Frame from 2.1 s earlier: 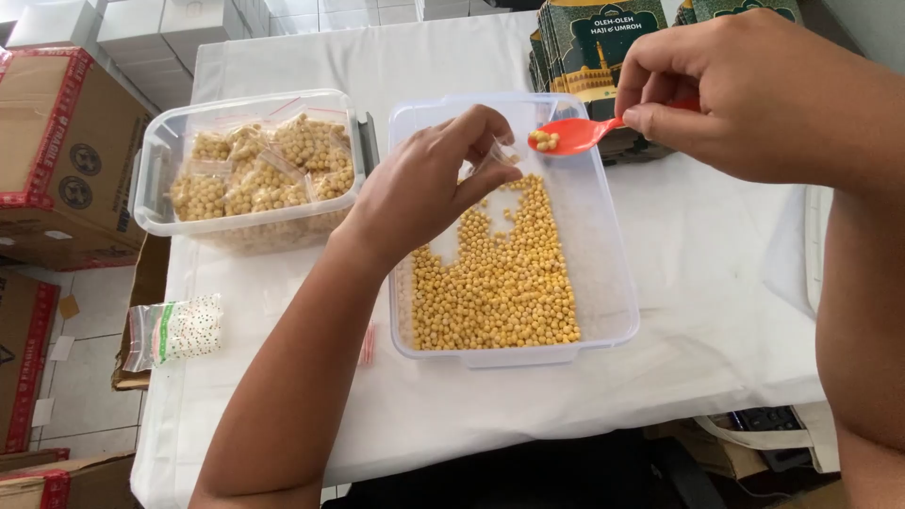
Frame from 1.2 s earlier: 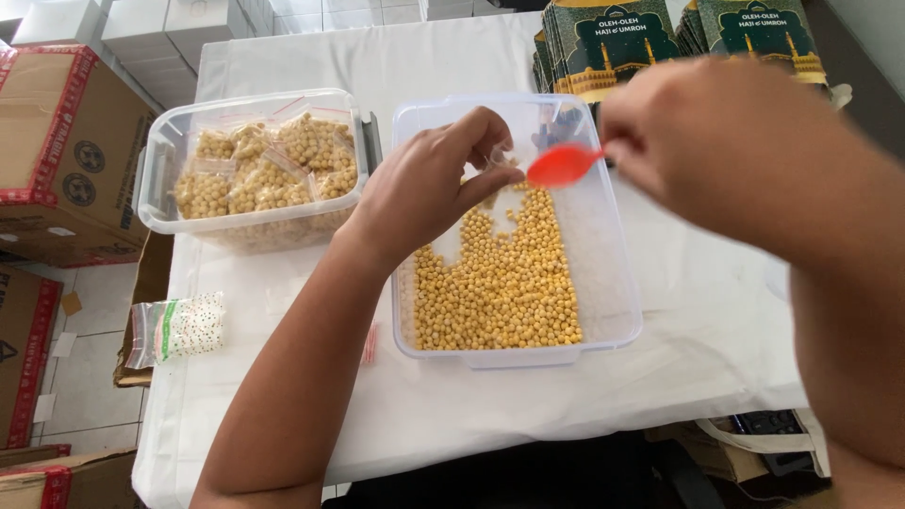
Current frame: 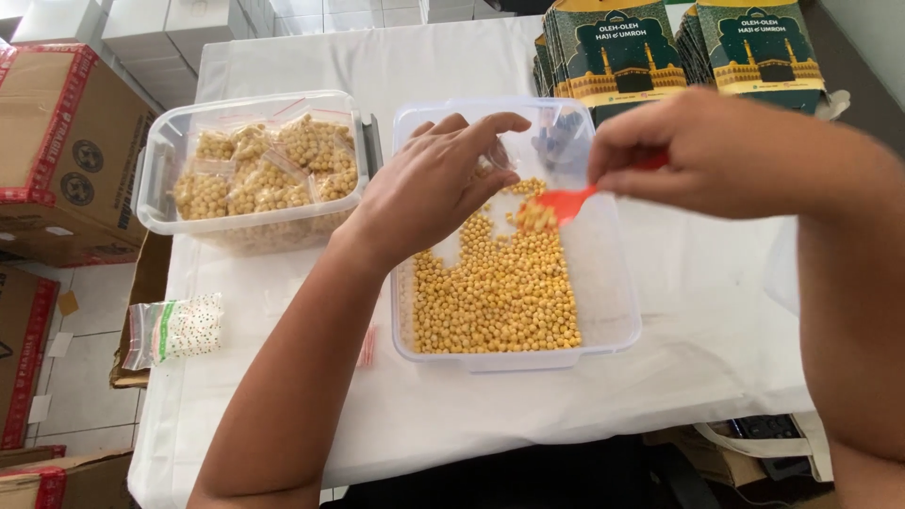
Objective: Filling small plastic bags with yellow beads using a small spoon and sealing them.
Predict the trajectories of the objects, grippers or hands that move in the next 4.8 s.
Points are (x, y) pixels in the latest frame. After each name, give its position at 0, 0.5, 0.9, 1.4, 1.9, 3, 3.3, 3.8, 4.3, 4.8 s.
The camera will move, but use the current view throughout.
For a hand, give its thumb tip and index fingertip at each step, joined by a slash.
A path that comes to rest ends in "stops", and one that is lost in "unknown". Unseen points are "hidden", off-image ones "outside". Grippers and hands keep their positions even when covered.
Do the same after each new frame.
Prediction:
red plastic spoon: (577, 198) (579, 128) (588, 124) (564, 223) (506, 309) stops
small clear zip bag: (491, 164) (498, 163) (498, 163) (492, 159) (484, 144) (498, 144) (496, 148) (496, 142) (491, 130) (313, 62)
left hand: (516, 174)/(523, 127) (520, 177)/(520, 98) (521, 179)/(522, 103) (519, 175)/(517, 93) (523, 170)/(501, 63) (485, 119)/(479, 126) (493, 119)/(483, 130) (481, 118)/(480, 129) (497, 127)/(481, 121) (290, 41)/(271, 2)
right hand: (608, 189)/(606, 202) (615, 117)/(633, 129) (622, 118)/(631, 127) (592, 217)/(591, 225) (509, 134)/(514, 146) (510, 117)/(516, 122) (494, 121)/(506, 126) (520, 123)/(528, 129) (516, 96)/(524, 111) (494, 118)/(506, 107)

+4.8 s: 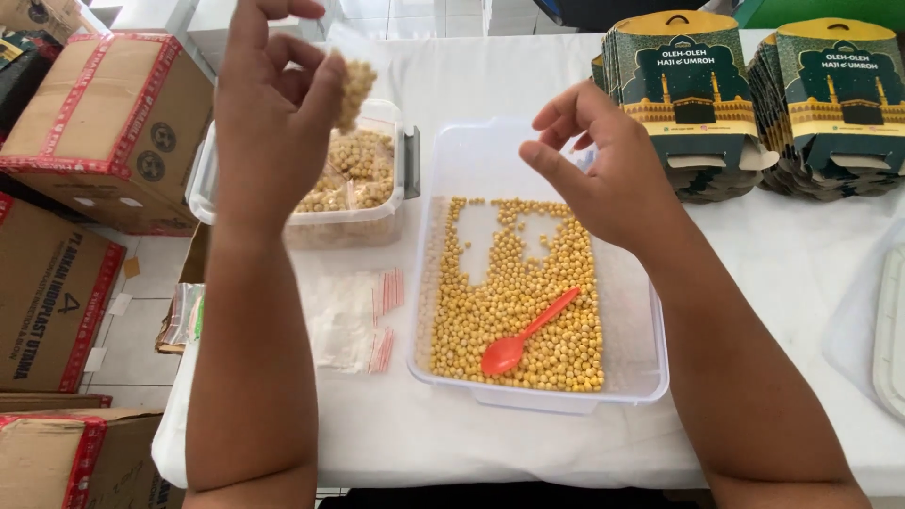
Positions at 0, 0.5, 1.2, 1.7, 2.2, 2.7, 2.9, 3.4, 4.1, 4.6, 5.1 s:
small clear zip bag: hidden hidden hidden hidden (358, 355) (317, 285) (430, 218) (544, 170) (538, 176) (536, 176) (533, 167)
left hand: (333, 61)/(318, 25) (363, 190)/(361, 172) (388, 238)/(380, 164) (362, 383)/(361, 347) (329, 372)/(334, 367) (298, 300)/(317, 305) (406, 219)/(388, 228) (522, 157)/(526, 165) (519, 153)/(518, 129) (541, 164)/(502, 192) (536, 160)/(512, 176)
right hand: (526, 147)/(541, 136) (512, 161)/(528, 158) (505, 179)/(519, 179) (507, 182)/(521, 181) (509, 188)/(523, 186) (505, 191)/(524, 189) (525, 185)/(515, 187) (535, 180)/(534, 179) (534, 175)/(543, 190) (527, 185)/(542, 190) (533, 168)/(536, 177)

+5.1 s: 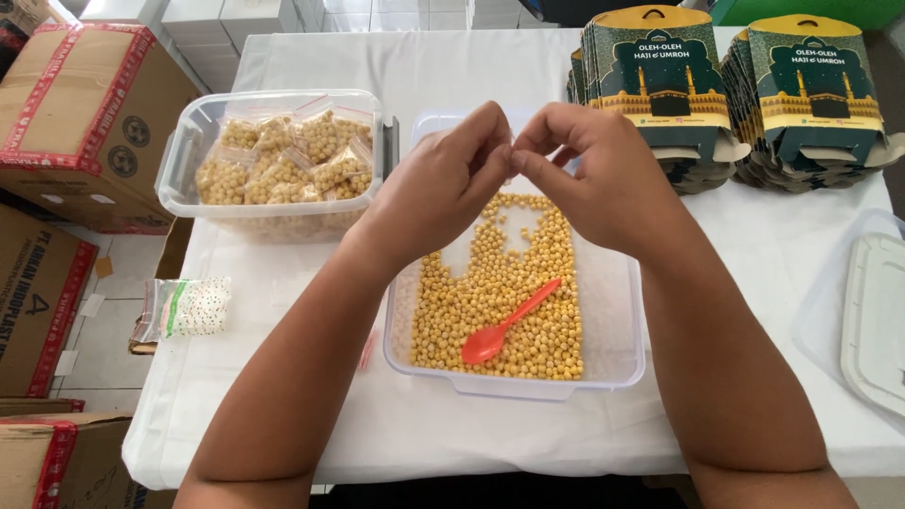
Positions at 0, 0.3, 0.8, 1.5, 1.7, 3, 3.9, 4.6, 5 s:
red plastic spoon: (505, 325) (505, 325) (505, 325) (505, 325) (505, 325) (466, 307) (579, 233) (600, 196) (588, 195)
small clear zip bag: (512, 156) (520, 160) (520, 164) (534, 162) (531, 166) (506, 181) (501, 204) (507, 210) (509, 212)
left hand: (514, 149)/(491, 164) (504, 155)/(491, 167) (498, 152)/(490, 162) (541, 189)/(539, 127) (536, 197)/(535, 136) (525, 208)/(518, 166) (519, 224)/(515, 190) (524, 238)/(524, 197) (527, 243)/(527, 198)
right hand: (512, 157)/(515, 166) (529, 162)/(547, 169) (523, 155)/(520, 188) (519, 146)/(567, 188) (517, 147)/(568, 195) (513, 294)/(515, 304) (609, 224)/(633, 242) (624, 190)/(651, 200) (614, 185)/(655, 204)

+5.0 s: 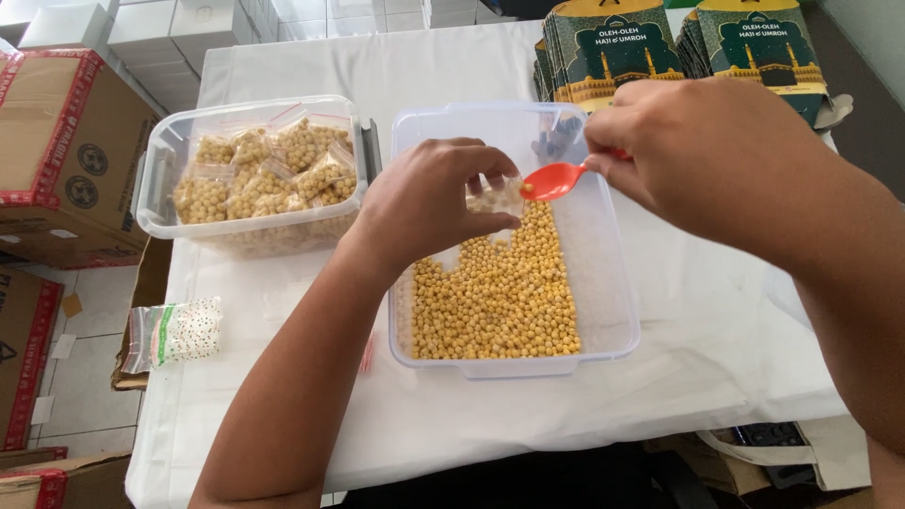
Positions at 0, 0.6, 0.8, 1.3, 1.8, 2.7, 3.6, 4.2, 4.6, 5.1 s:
red plastic spoon: (573, 173) (484, 301) (495, 334) (527, 265) (599, 151) (569, 195) (491, 299) (499, 305) (503, 323) (561, 234)
small clear zip bag: (496, 198) (496, 160) (499, 158) (492, 156) (501, 180) (497, 143) (492, 144) (492, 151) (490, 156) (492, 173)
left hand: (517, 226)/(513, 182) (518, 184)/(498, 151) (522, 182)/(496, 152) (522, 183)/(502, 144) (529, 210)/(516, 163) (519, 152)/(504, 117) (517, 155)/(500, 120) (522, 168)/(507, 134) (522, 177)/(509, 140) (520, 198)/(511, 159)
right hand: (596, 160)/(636, 175) (529, 278)/(529, 293) (526, 317)/(538, 319) (548, 248)/(564, 266) (641, 141)/(639, 151) (625, 172)/(614, 202) (525, 275)/(535, 294) (537, 276)/(544, 293) (542, 300)/(540, 315) (583, 224)/(594, 239)

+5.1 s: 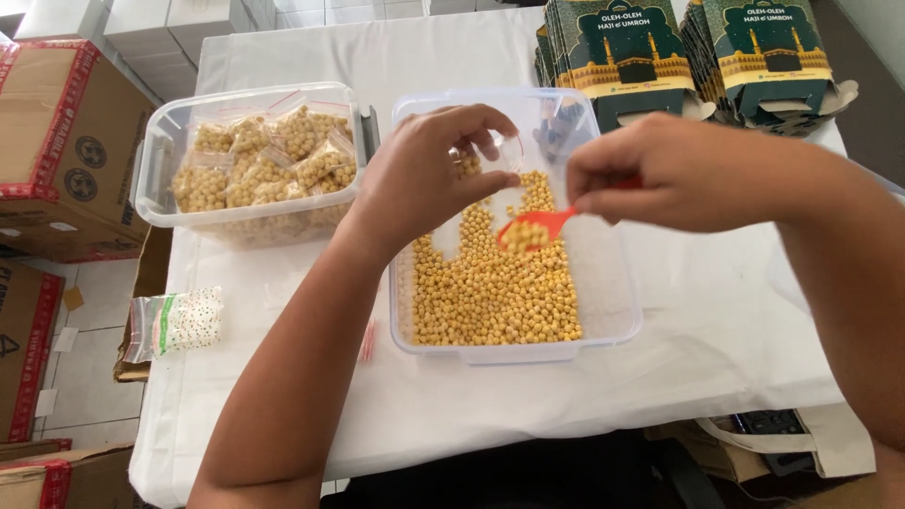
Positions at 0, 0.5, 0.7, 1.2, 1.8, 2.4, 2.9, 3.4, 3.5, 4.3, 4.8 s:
red plastic spoon: (559, 219) (598, 135) (594, 135) (599, 135) (611, 108) (510, 314) (546, 250) (596, 133) (581, 131) (503, 301) (503, 301)
small clear zip bag: (489, 158) (496, 167) (497, 167) (497, 163) (502, 149) (489, 130) (491, 152) (494, 167) (496, 168) (494, 165) (498, 152)
left hand: (518, 184)/(509, 144) (525, 192)/(518, 149) (526, 194)/(520, 148) (529, 184)/(513, 144) (519, 169)/(508, 136) (509, 137)/(493, 104) (519, 174)/(506, 136) (522, 196)/(510, 146) (521, 197)/(508, 147) (514, 155)/(486, 144) (506, 122)/(484, 140)
right hand: (582, 209)/(592, 225) (627, 136)/(629, 135) (619, 132)/(627, 136) (639, 128)/(627, 134) (649, 108)/(666, 107) (538, 288)/(542, 304) (570, 242)/(566, 250) (628, 128)/(650, 143) (617, 120)/(631, 138) (520, 168)/(523, 180) (513, 113)/(520, 127)

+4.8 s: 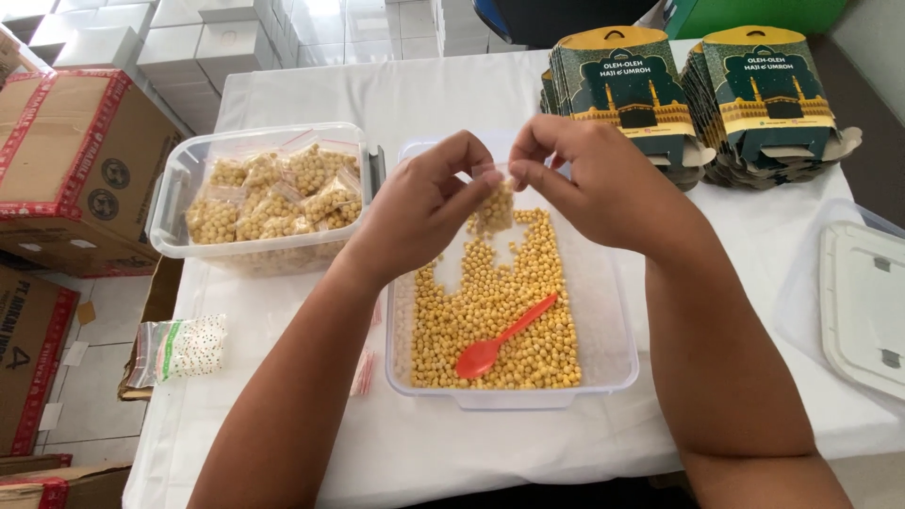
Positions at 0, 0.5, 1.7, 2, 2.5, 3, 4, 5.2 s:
small clear zip bag: (493, 202) (495, 184) (470, 172) (323, 106) (266, 155) (300, 166) hidden hidden
small clear zip bag: hidden hidden hidden hidden hidden hidden (340, 373) (499, 182)
left hand: (501, 176)/(480, 191) (487, 163)/(477, 177) (454, 143)/(450, 155) (293, 60)/(289, 45) (241, 127)/(243, 109) (282, 174)/(296, 164) (325, 392)/(325, 401) (478, 166)/(475, 123)
right hand: (509, 167)/(516, 178) (511, 167)/(519, 175) (495, 161)/(511, 167) (474, 202)/(491, 205) (473, 220)/(491, 218) (474, 220)/(490, 224) (480, 232)/(497, 229) (493, 190)/(495, 190)

